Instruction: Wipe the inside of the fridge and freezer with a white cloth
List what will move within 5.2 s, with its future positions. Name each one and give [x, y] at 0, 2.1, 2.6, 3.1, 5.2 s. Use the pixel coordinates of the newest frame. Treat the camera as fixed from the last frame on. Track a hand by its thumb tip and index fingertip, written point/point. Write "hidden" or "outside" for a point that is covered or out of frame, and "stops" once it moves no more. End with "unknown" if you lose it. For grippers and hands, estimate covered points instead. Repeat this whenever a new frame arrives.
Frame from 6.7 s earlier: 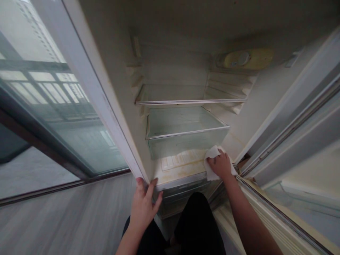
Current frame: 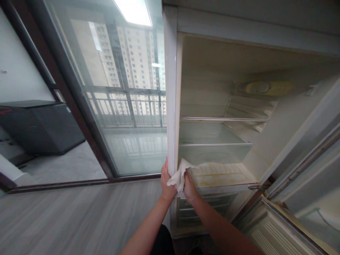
white cloth: [180, 176] hidden outside hidden hidden
left hand: [178, 173]/[167, 161] [178, 171]/[167, 159] [179, 170]/[165, 158] [180, 170]/[164, 160] outside/[325, 248]

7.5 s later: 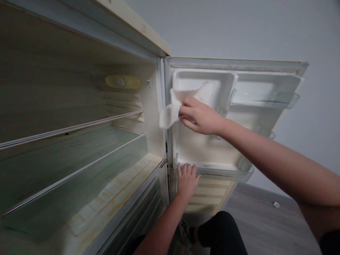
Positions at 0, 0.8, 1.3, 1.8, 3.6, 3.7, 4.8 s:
white cloth: [181, 105] [221, 115] [190, 119] [188, 129] hidden [254, 86] [235, 101]
fridge door with clear shelves: [227, 120] [227, 120] [226, 120] [225, 121] [217, 121] [216, 120] [213, 121]
right hand: [180, 116]/[179, 115] [219, 125]/[213, 116] [186, 126]/[180, 123] [188, 121]/[184, 118] unknown

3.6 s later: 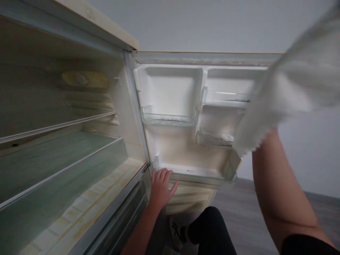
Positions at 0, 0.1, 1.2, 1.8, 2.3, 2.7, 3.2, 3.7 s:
white cloth: hidden [232, 85] [212, 103] [212, 103] [210, 105] [210, 104] [211, 104] [216, 93]
left hand: [175, 181]/[173, 173] [174, 181]/[172, 174] [182, 180]/[177, 173] [184, 178]/[179, 178] [183, 178]/[178, 179] [183, 177]/[179, 179] stops

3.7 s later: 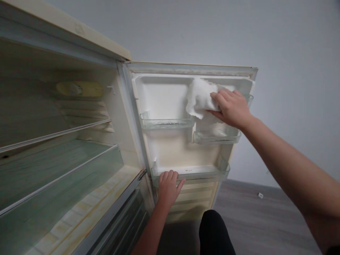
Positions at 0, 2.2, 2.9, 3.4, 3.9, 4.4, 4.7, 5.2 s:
white cloth: [204, 98] [193, 78] [212, 92] [208, 88] [199, 113] [203, 124] [225, 123] [202, 138]
left hand: [183, 180]/[178, 180] [175, 184]/[171, 185] [177, 182]/[173, 184] [180, 180]/[176, 181] stops
right hand: [209, 111]/[212, 99] [204, 91]/[205, 90] [224, 98]/[221, 96] [208, 98]/[208, 97] [200, 124]/[190, 126] [206, 126]/[202, 122] [224, 124]/[221, 120] [204, 134]/[202, 139]

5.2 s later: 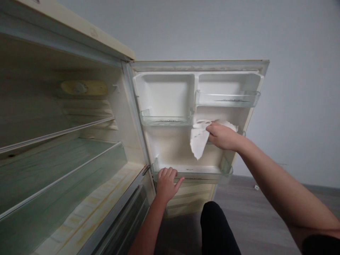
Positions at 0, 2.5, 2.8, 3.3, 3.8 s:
white cloth: [205, 136] [212, 164] [202, 150] [205, 146] [227, 146]
right hand: [207, 133]/[205, 137] [211, 159]/[207, 154] [212, 143]/[201, 143] [212, 135]/[200, 138] [240, 131]/[225, 126]

